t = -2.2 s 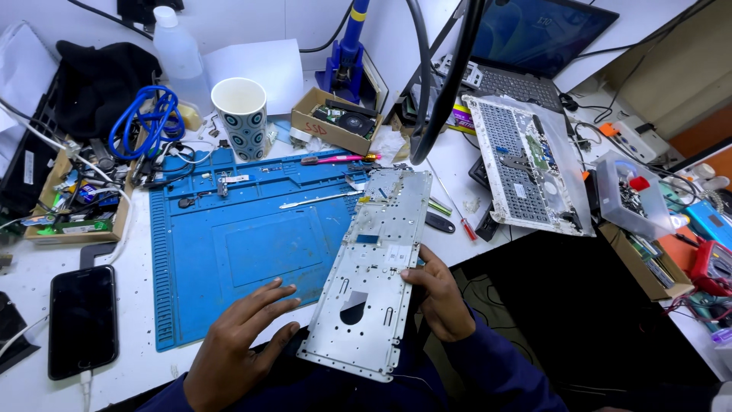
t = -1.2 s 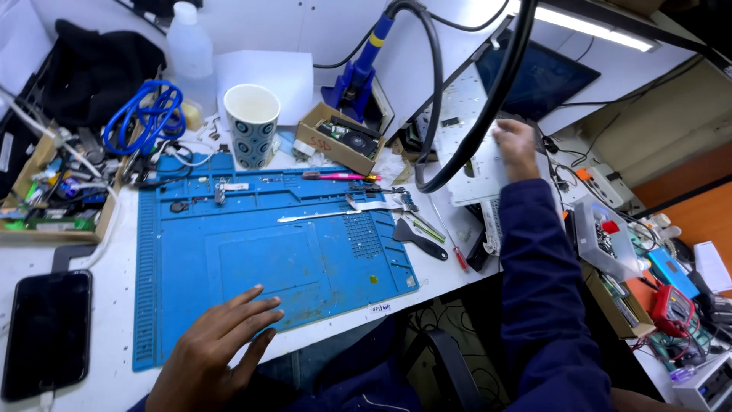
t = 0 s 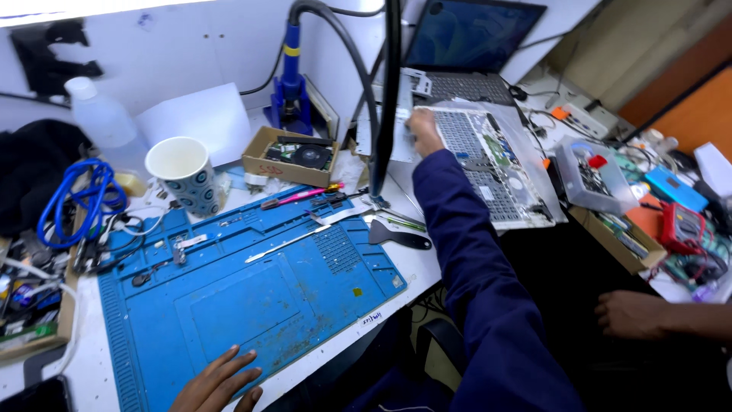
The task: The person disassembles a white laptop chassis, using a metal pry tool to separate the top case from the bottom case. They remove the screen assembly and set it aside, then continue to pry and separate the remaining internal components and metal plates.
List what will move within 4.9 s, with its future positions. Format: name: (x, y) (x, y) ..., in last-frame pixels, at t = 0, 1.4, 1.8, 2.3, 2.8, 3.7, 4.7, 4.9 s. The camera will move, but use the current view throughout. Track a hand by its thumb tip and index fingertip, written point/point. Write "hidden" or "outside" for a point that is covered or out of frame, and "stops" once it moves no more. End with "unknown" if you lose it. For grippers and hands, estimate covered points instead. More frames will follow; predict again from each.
perforated silver metal plate: (387, 124) (344, 148) (344, 148) (344, 148) (344, 148) hidden hidden hidden
white laptop top case with keyboard: (486, 166) (464, 156) (574, 102) (431, 316) (246, 348) (246, 333) (237, 321) (239, 324)
thin metal pry tool: (286, 243) (286, 243) (286, 243) (286, 243) (286, 243) (286, 243) (310, 192) (313, 193)
left hand: (256, 394)/(264, 367) (255, 410)/(260, 372) outside/(245, 389) outside/(194, 399) outside outside/(270, 411) outside outside
right hand: (408, 121)/(406, 114) (516, 138)/(521, 159) (609, 112)/(581, 119) (472, 227)/(483, 234) (286, 251)/(313, 246) (327, 211)/(323, 206) (343, 204)/(308, 205) (336, 204)/(314, 206)

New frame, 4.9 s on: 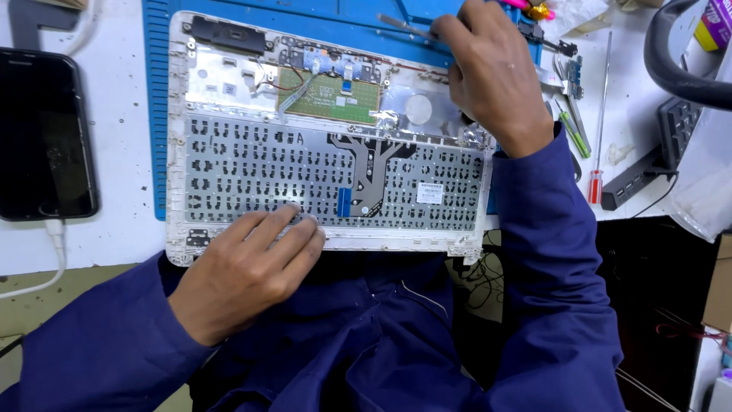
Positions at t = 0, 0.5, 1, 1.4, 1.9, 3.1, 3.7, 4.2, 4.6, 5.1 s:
white laptop top case with keyboard: (329, 140) (320, 136) (303, 101) (295, 110) (290, 111) (274, 118) (296, 120) (323, 132) (255, 129) (247, 107)
thin metal pry tool: (421, 33) (462, 161) (513, 171) (486, 205) (485, 215) (458, 213) (500, 208) (472, 179) (473, 228) (465, 231)
left hand: (307, 240)/(316, 234) (297, 238)/(311, 229) (280, 207)/(291, 207) (253, 218)/(281, 207) (249, 214)/(276, 204) (229, 218)/(268, 202) (283, 236)/(305, 202) (478, 217)/(491, 189) (407, 217)/(404, 193) (404, 213)/(403, 175)
right hand: (470, 47)/(447, 37) (523, 139)/(501, 137) (521, 186)/(521, 192) (495, 205)/(506, 218) (490, 212)/(503, 223) (473, 215)/(472, 214) (546, 223)/(530, 211) (520, 218)/(520, 192) (504, 242)/(501, 231) (487, 242)/(484, 233)

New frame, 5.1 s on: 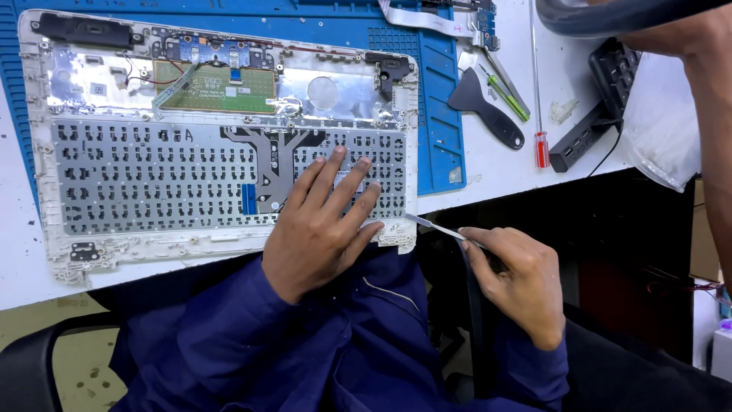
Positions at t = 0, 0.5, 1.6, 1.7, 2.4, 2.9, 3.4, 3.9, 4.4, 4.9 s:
white laptop top case with keyboard: (226, 142) (225, 142) (236, 166) (237, 160) (233, 149) (210, 134) (223, 144) (210, 131) (207, 135) (204, 137)
thin metal pry tool: (451, 232) (446, 230) (440, 227) (437, 225) (439, 224) (421, 218) (426, 218) (422, 211) (426, 217) (423, 220)
left hand: (383, 223)/(379, 188) (383, 220)/(377, 184) (382, 218)/(379, 183) (381, 218)/(379, 184) (386, 226)/(382, 227) (375, 229)/(377, 230) (388, 219)/(393, 215) (386, 214)/(387, 208) (386, 217)/(381, 213) (383, 213)/(379, 213)
right hand: (465, 242)/(461, 234) (450, 236)/(447, 234) (450, 231)/(452, 228) (447, 230)/(448, 230) (446, 227)/(445, 216) (435, 232)/(427, 215) (444, 231)/(432, 213) (456, 227)/(427, 202) (438, 227)/(426, 208) (422, 226)/(419, 213)

